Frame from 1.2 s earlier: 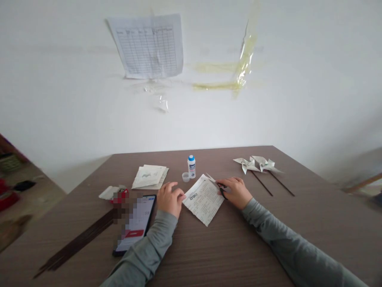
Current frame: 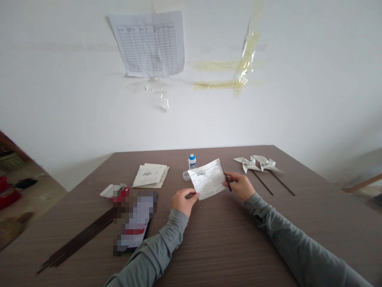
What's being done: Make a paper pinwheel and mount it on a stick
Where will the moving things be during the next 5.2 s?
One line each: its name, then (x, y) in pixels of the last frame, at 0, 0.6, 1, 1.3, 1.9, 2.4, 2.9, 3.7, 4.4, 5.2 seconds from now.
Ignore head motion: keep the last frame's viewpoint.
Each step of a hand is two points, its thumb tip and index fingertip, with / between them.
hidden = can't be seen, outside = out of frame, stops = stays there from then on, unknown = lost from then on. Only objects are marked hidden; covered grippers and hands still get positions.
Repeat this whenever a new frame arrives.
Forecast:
printed paper square with diagonal creases: (208, 179) (198, 174) (188, 170) (187, 169) (189, 168) (190, 168) (190, 168) (191, 168) (191, 168) (193, 172)
small black-handled scissors: (227, 180) (229, 188) (218, 200) (215, 201) (210, 205) (211, 205) (210, 205) stops
left hand: (196, 194)/(197, 193) (202, 192)/(192, 193) (196, 189)/(187, 190) (194, 187)/(187, 189) (200, 187)/(190, 190) stops
right hand: (219, 183)/(220, 175) (222, 187)/(226, 185) (211, 202)/(211, 200) (209, 203)/(209, 204) (203, 212)/(205, 210) (204, 212)/(206, 210) (204, 212)/(206, 210) (203, 213)/(206, 210) (203, 212)/(206, 210) (204, 210)/(206, 206)

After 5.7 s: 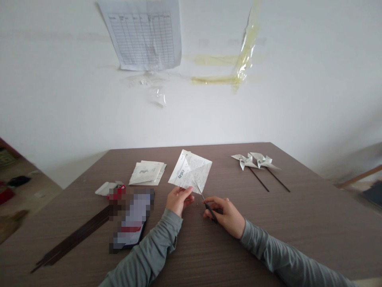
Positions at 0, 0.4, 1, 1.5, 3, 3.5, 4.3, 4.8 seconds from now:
printed paper square with diagonal creases: (190, 171) (190, 171) (190, 171) (191, 173) (193, 173) (191, 174) (202, 182) (205, 183)
small black-handled scissors: (205, 201) (205, 202) (205, 202) (205, 201) (205, 201) (205, 201) (226, 179) (223, 185)

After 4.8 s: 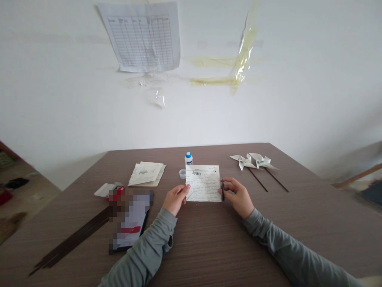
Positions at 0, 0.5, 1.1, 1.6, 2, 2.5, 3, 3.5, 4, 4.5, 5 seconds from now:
printed paper square with diagonal creases: (204, 183) (204, 181) (202, 178) (203, 176) (202, 175) (187, 168) (181, 167) (183, 166) (185, 167) stops
small black-handled scissors: (222, 185) (221, 185) (220, 185) (218, 187) (217, 188) (214, 195) (207, 203) (206, 206) stops
left hand: (194, 185)/(189, 193) (198, 190)/(190, 190) (208, 198)/(198, 193) (204, 193)/(196, 194) (204, 195)/(195, 194) (192, 187)/(184, 188) (191, 184)/(183, 186) (191, 184)/(182, 186) (193, 187)/(185, 186) stops
right hand: (217, 189)/(220, 182) (213, 190)/(219, 183) (211, 188)/(219, 183) (207, 192)/(217, 186) (207, 192)/(216, 187) (208, 198)/(208, 193) (201, 209)/(202, 206) (198, 214)/(201, 211) (196, 217)/(199, 213) stops

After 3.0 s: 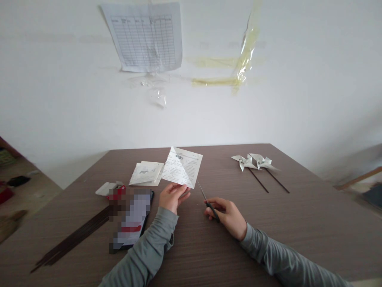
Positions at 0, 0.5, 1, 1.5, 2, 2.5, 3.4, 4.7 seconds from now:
right hand: (202, 208)/(202, 206) (198, 214)/(201, 211) (197, 216)/(199, 213) stops

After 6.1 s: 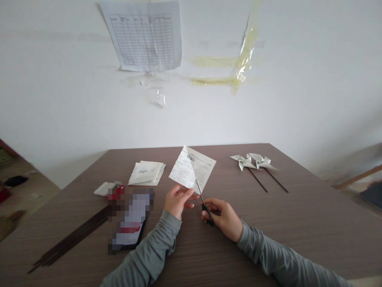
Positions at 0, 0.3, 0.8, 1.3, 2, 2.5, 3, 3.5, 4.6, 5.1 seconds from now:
printed paper square with diagonal creases: (193, 169) (193, 169) (195, 170) (195, 171) (194, 173) (194, 173) (194, 173) (193, 173) (189, 171) (197, 180)
small black-handled scissors: (204, 204) (204, 204) (204, 202) (204, 203) (204, 203) (204, 203) (204, 203) (205, 204) (207, 205) (225, 181)
left hand: (198, 190)/(189, 188) (196, 190)/(190, 188) (200, 191)/(190, 189) (196, 189)/(188, 185) (193, 189)/(186, 185) (192, 189)/(186, 185) (192, 189)/(186, 186) (192, 189)/(187, 186) (188, 187)/(183, 184) (191, 189)/(188, 185)
right hand: (195, 213)/(199, 208) (195, 212)/(199, 206) (194, 210)/(198, 206) (195, 210)/(200, 207) (193, 212)/(199, 207) (194, 212)/(200, 207) (195, 213)/(199, 209) (195, 212)/(200, 208) (199, 213)/(202, 210) (220, 184)/(222, 180)

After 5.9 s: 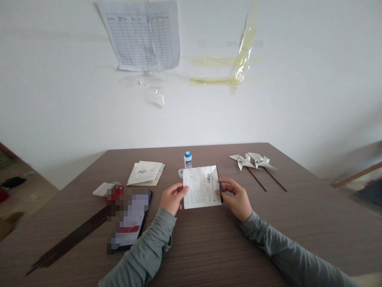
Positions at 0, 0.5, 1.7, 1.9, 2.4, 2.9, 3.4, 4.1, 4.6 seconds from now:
printed paper square with diagonal creases: (201, 187) (205, 180) (200, 178) (200, 178) (188, 171) (180, 168) stops
small black-handled scissors: (220, 187) (223, 184) (216, 189) (216, 189) (214, 192) (208, 201) (204, 209) stops
left hand: (192, 187)/(188, 187) (197, 193)/(193, 192) (203, 199)/(200, 194) (201, 197)/(199, 194) (193, 190)/(189, 189) (188, 186)/(184, 187) (189, 185)/(185, 187) stops
right hand: (214, 190)/(217, 183) (214, 187)/(220, 182) (205, 193)/(214, 187) (204, 193)/(214, 187) (208, 195)/(209, 190) (200, 208)/(201, 201) (198, 217)/(197, 209) stops

